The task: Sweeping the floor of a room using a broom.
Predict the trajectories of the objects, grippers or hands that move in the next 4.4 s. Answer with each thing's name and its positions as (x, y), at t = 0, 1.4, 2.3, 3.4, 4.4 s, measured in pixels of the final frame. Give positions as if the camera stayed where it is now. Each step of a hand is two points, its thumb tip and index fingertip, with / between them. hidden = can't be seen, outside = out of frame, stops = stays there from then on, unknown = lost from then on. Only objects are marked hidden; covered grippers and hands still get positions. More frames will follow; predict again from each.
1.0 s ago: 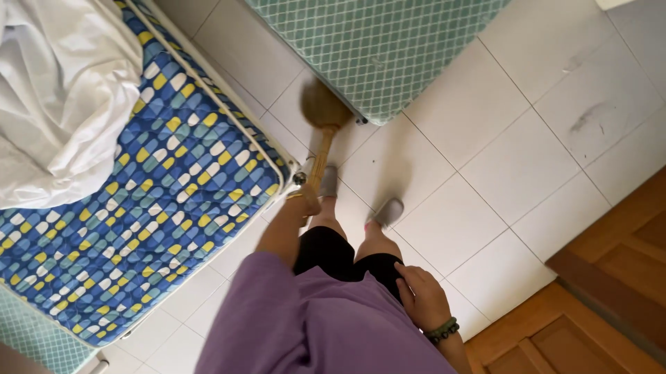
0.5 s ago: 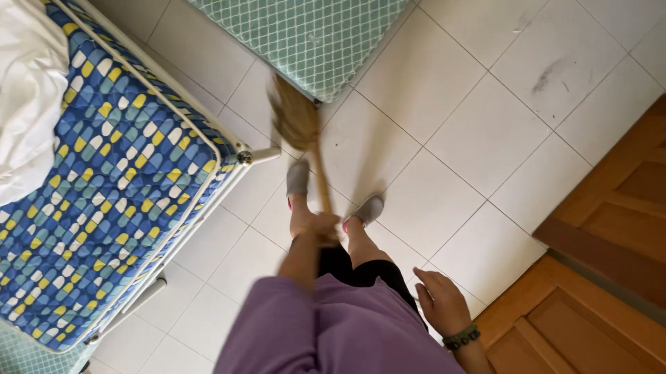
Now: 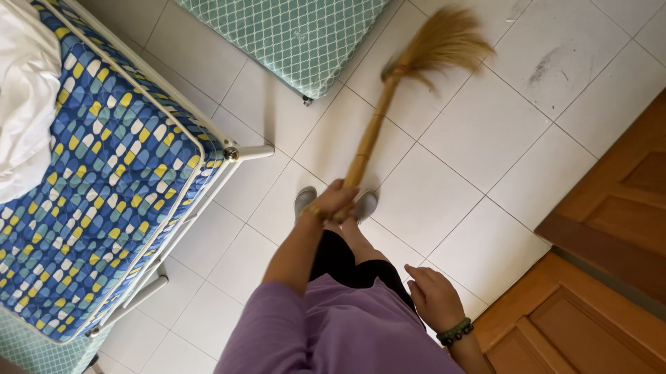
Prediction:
straw broom: (385, 102) outside outside outside (636, 48)
left hand: (356, 190)/(353, 188) (467, 65)/(463, 79) outside (581, 32)/(573, 47) (547, 106)/(540, 112)
right hand: (411, 284)/(406, 268) (555, 123)/(544, 109) outside (659, 78)/(648, 64) (489, 224)/(494, 213)

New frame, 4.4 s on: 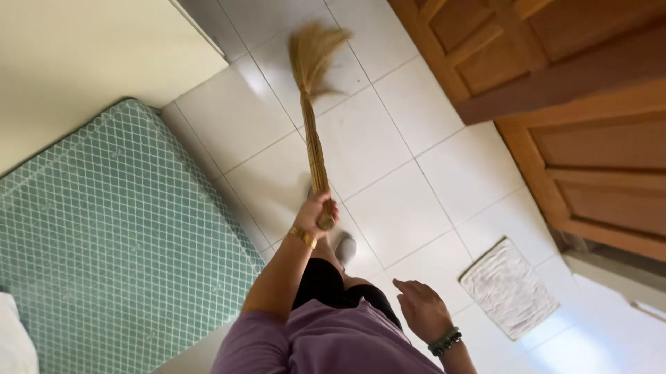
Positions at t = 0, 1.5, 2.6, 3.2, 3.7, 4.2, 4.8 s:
straw broom: (310, 119) (335, 67) outside (399, 4) outside outside outside
left hand: (328, 194)/(331, 198) (259, 166)/(267, 169) outside (327, 43)/(336, 46) outside outside outside
right hand: (400, 297)/(393, 284) (365, 181)/(361, 171) (324, 12)/outside (386, 24)/(383, 13) outside/(380, 0) outside outside

